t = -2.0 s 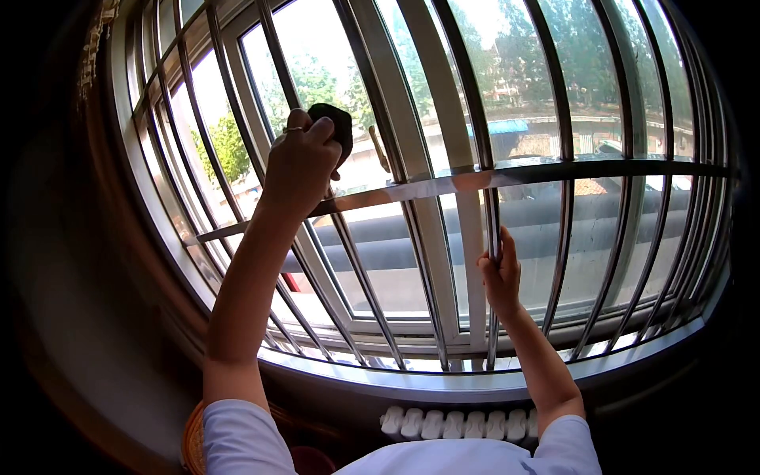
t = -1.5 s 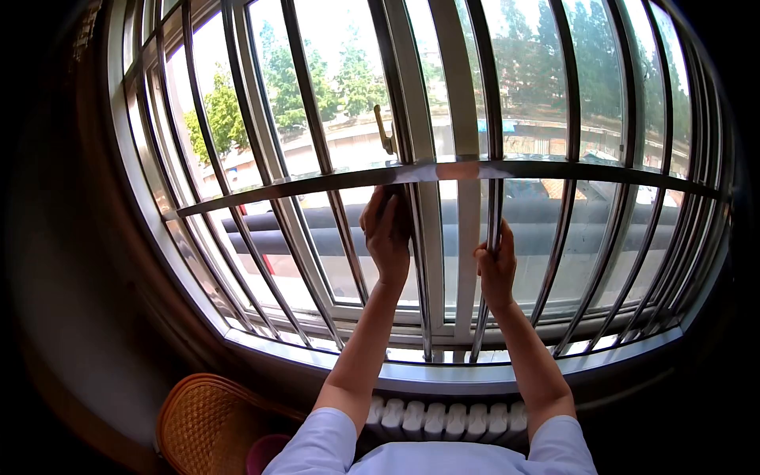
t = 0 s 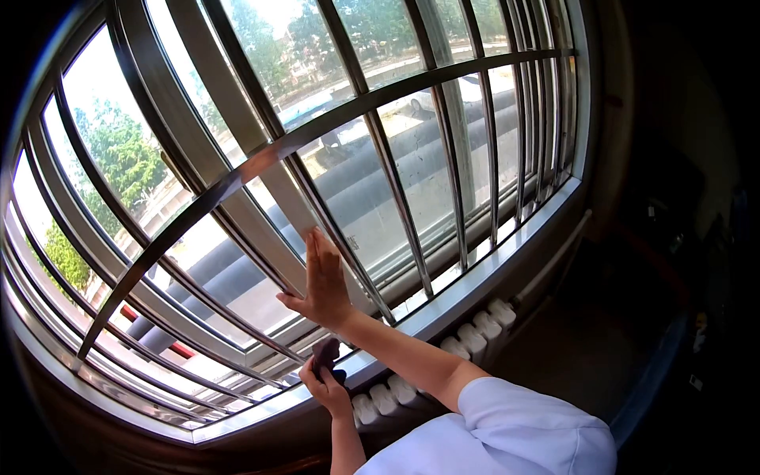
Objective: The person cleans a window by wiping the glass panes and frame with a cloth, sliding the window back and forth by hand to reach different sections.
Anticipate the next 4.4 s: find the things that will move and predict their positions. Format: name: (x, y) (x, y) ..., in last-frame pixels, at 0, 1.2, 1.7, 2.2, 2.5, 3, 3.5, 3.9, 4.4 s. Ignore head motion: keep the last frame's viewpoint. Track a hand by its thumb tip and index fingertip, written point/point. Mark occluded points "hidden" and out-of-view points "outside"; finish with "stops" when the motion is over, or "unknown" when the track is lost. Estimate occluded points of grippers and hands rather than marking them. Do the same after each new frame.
dark cleaning cloth: (328, 359) (336, 406) (332, 383) (324, 396) (256, 355) (354, 286) (348, 244) (337, 232) (171, 56)
sliding window panel: (362, 125) (327, 107) (311, 121) (251, 151) (188, 212) (188, 212) (242, 164) (152, 232) (125, 259)
left hand: (323, 367)/(317, 358) (326, 408)/(320, 399) (321, 390)/(313, 380) (311, 397)/(304, 387) (242, 359)/(230, 346) (207, 326)/(198, 310) (222, 293)/(222, 269) (197, 326)/(181, 319) (119, 322)/(105, 316)
right hand: (280, 293)/(312, 234) (286, 286)/(297, 235) (288, 287)/(306, 240) (285, 294)/(264, 269) (281, 296)/(278, 258) (344, 303)/(346, 248) (343, 278)/(332, 214) (325, 253)/(331, 178) (183, 82)/(167, 36)

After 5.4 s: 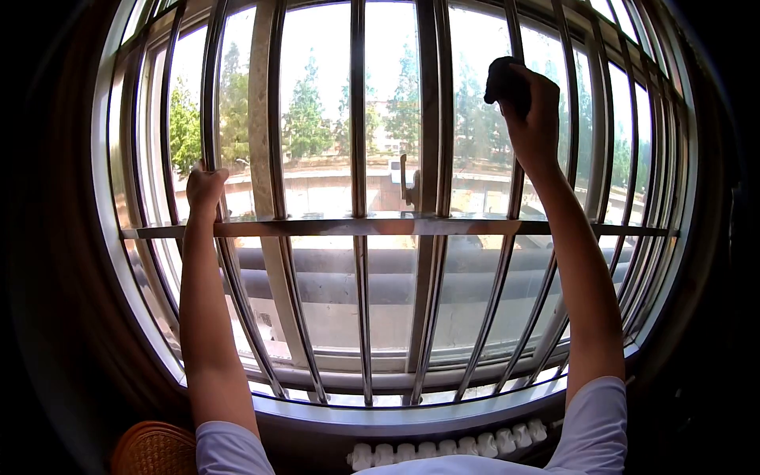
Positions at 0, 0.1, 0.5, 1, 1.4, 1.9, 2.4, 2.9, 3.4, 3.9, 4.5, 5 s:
dark cleaning cloth: (505, 83) (496, 77) (462, 46) (467, 101) (460, 91) (444, 121) (460, 63) (470, 76) (473, 131) (473, 156) (463, 149) (490, 213)
sliding window panel: (321, 202) (321, 202) (331, 191) (338, 190) (324, 200) (309, 202) (309, 200) (304, 200) (304, 203) (301, 207) (301, 211) (306, 206)
left hand: (223, 170)/(213, 170) (220, 171)/(216, 173) (232, 164)/(224, 171) (230, 168)/(225, 157) (236, 167)/(233, 157) (215, 149)/(231, 157) (229, 159)/(231, 164) (232, 171)/(227, 161) (229, 171)/(219, 163) (229, 170)/(220, 162) stops
right hand: (505, 98)/(513, 69) (497, 91)/(507, 64) (458, 57)/(468, 34) (467, 117)/(471, 90) (449, 88)/(444, 75) (445, 123)/(432, 110) (438, 58)/(451, 49) (462, 70)/(463, 60) (470, 116)/(465, 108) (472, 143)/(458, 131) (465, 136)/(454, 118) (501, 208)/(497, 182)

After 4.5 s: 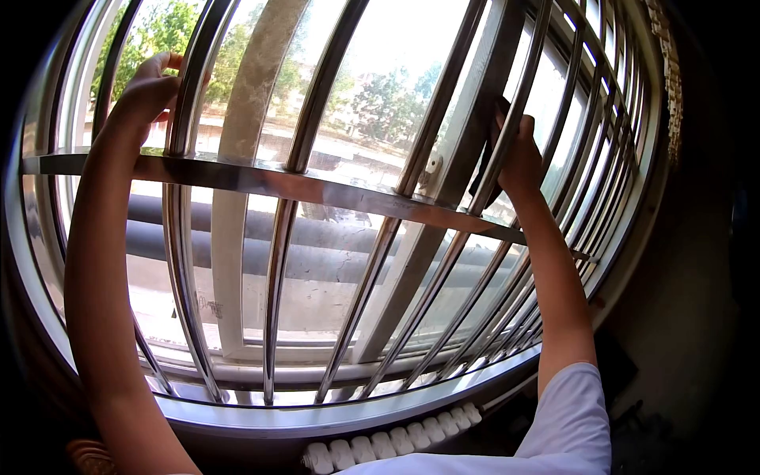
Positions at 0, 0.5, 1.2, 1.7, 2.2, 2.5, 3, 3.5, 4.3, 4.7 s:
dark cleaning cloth: (493, 152) (531, 225) (529, 206) (508, 148) (490, 156) (493, 145) (483, 162) (491, 153) (485, 145) (485, 160)
left hand: (206, 75)/(185, 67) (212, 69)/(189, 63) (196, 69)/(185, 50) (186, 65)/(175, 48) (192, 70)/(176, 53) stops
right hand: (500, 142)/(496, 121) (539, 224)/(548, 203) (536, 173)/(542, 149) (520, 98)/(530, 89) (492, 123)/(486, 99) (499, 113)/(496, 91) (493, 121)/(486, 103) (495, 123)/(488, 103) (501, 123)/(494, 96) (499, 125)/(488, 109)

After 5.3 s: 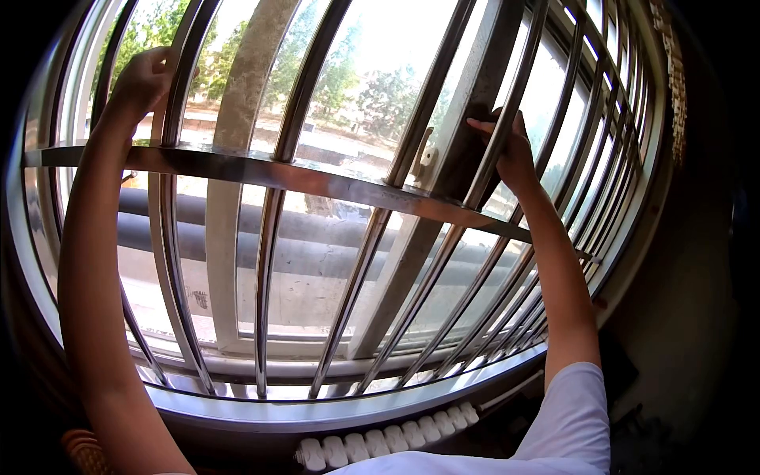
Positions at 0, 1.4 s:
left hand: (189, 64)/(180, 56) (209, 70)/(199, 58)
right hand: (487, 136)/(474, 116) (483, 123)/(482, 97)

